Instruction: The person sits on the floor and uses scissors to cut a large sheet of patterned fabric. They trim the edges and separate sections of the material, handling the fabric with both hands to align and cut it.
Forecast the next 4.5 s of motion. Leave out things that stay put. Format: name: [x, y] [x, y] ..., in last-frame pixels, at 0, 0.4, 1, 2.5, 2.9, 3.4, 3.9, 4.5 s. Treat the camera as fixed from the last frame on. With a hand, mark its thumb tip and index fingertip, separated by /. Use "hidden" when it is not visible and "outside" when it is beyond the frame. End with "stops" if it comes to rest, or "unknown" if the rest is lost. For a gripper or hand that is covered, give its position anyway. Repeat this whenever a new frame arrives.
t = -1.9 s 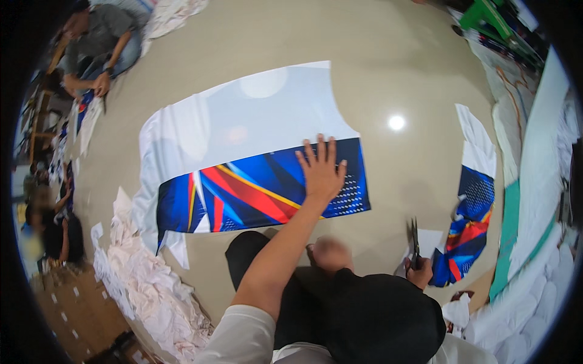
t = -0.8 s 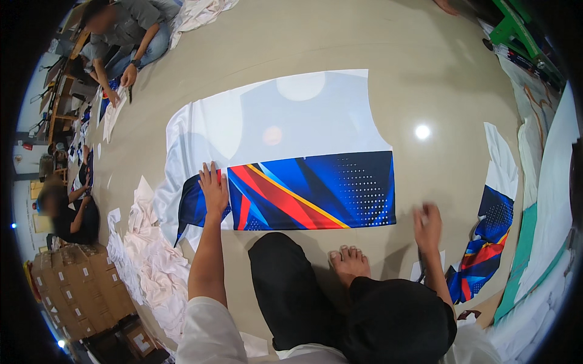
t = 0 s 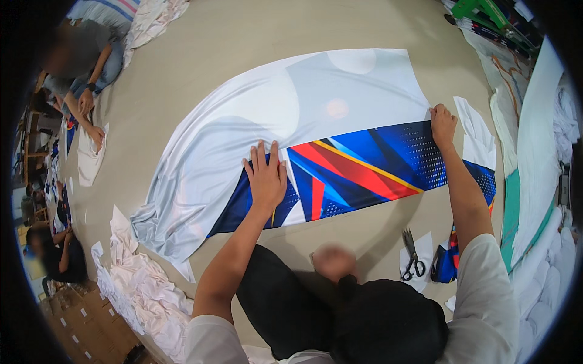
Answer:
left hand: [281, 164]/[271, 145] [279, 158]/[279, 154] [279, 152]/[277, 147] [240, 162]/[226, 139] [259, 173]/[243, 147] [296, 177]/[289, 150] [297, 176]/[293, 147] [281, 171]/[274, 147]
right hand: [429, 108]/[435, 109] [333, 141]/[333, 130] [314, 148]/[317, 145] [380, 114]/[394, 96] [381, 112]/[395, 96] [351, 153]/[359, 129] [314, 167]/[317, 139] [312, 167]/[320, 140]

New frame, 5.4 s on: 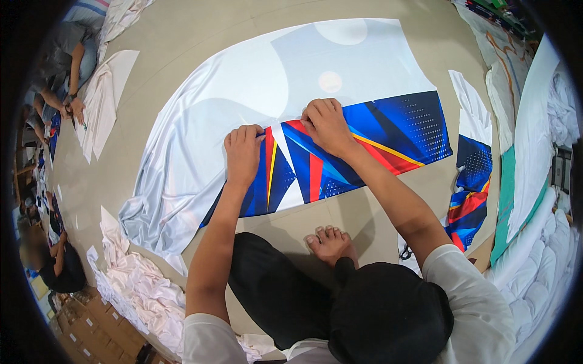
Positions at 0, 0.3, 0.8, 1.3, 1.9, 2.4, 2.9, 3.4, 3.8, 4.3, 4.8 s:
black tailor's scissors: [405, 249] [405, 249] [405, 249] [405, 249] [405, 249] [405, 249] [412, 259] [416, 265] [416, 257] [409, 275] [339, 270]
left hand: [261, 137]/[260, 130] [260, 136]/[259, 125] [258, 137]/[255, 124] [287, 151]/[275, 125] [283, 151]/[268, 126] [284, 149]/[270, 124] [287, 164]/[269, 144] [290, 172]/[272, 152] unknown
right hand: [307, 121]/[308, 118] [305, 120]/[306, 116] [304, 118]/[306, 115] [306, 118]/[308, 111] [305, 146]/[315, 116] [304, 166]/[319, 136] [386, 170]/[406, 153] [403, 241]/[412, 233] [408, 240]/[418, 230] [397, 244]/[394, 246] [336, 253]/[341, 259]

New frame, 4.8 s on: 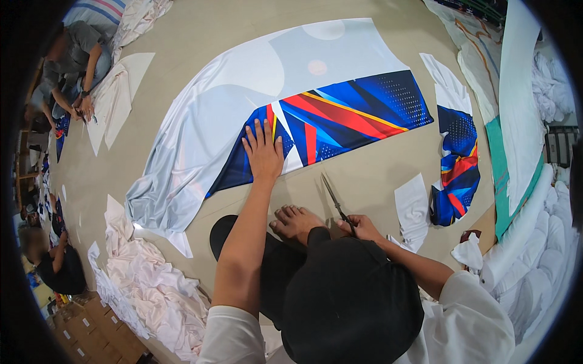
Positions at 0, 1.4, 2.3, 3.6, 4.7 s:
black tailor's scissors: [338, 206] [307, 184] [306, 184] [302, 176] [301, 176]
right hand: [337, 221]/[343, 231] [308, 201]/[313, 215] [310, 205]/[316, 216] [306, 193]/[314, 206] [307, 195]/[314, 206]

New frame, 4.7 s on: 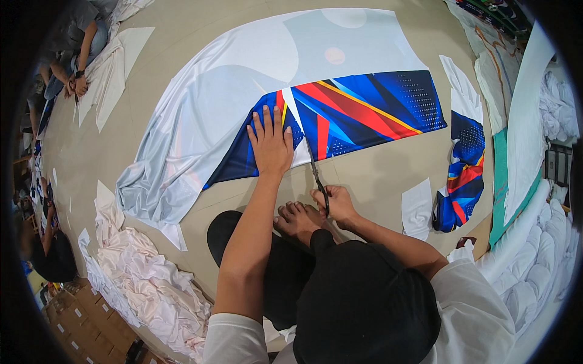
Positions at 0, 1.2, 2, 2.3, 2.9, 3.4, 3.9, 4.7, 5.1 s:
black tailor's scissors: [317, 178] [315, 167] [314, 155] [314, 155] [310, 144] [310, 143] [305, 133] [304, 131] [302, 124]
right hand: [312, 191]/[318, 203] [311, 180]/[317, 190] [307, 166]/[313, 175] [307, 167]/[313, 175] [304, 153]/[310, 163] [303, 155]/[311, 164] [301, 145]/[307, 156] [299, 144]/[306, 155] [296, 133]/[305, 147]

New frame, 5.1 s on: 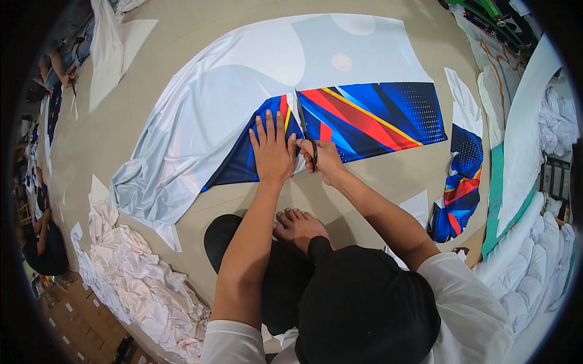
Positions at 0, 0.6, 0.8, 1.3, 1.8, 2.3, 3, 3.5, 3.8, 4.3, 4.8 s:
large white fabric sheet with blue and red print: [291, 94] [289, 93] [290, 93] [290, 94] [290, 94] [299, 101] [313, 118] [314, 119] [316, 123] hidden hidden
black tailor's scissors: [304, 130] [303, 129] [303, 126] [303, 127] [349, 129] [396, 121] [377, 160] [328, 182] [321, 167] [321, 156] [321, 155]
left hand: [292, 135]/[278, 114] [292, 136]/[277, 114] [291, 136]/[277, 113] [291, 136]/[278, 113] [275, 128]/[254, 105] [284, 149]/[256, 127] [248, 144]/[225, 125] [282, 141]/[261, 118] [282, 135]/[265, 115] unknown
right hand: [298, 139]/[306, 153] [297, 138]/[305, 151] [295, 135]/[304, 148] [295, 136]/[304, 148] [340, 146]/[351, 151] [388, 134]/[409, 125] [366, 180]/[378, 175] [322, 193]/[321, 207] [315, 174]/[310, 190] [312, 162]/[307, 177] [310, 160]/[306, 175]

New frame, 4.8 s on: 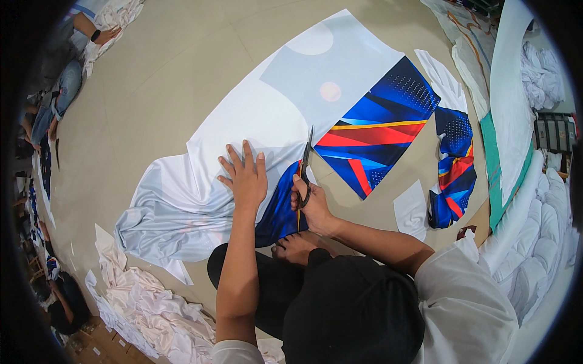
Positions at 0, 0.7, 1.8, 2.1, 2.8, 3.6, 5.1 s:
black tailor's scissors: [305, 168] [307, 169] [315, 168] [314, 160] [317, 158] [322, 152] [321, 137]
right hand: [296, 176]/[295, 191] [298, 179]/[299, 192] [308, 182]/[313, 192] [309, 174]/[313, 184] [312, 174]/[318, 181] [321, 168]/[326, 175] [324, 154]/[332, 161]

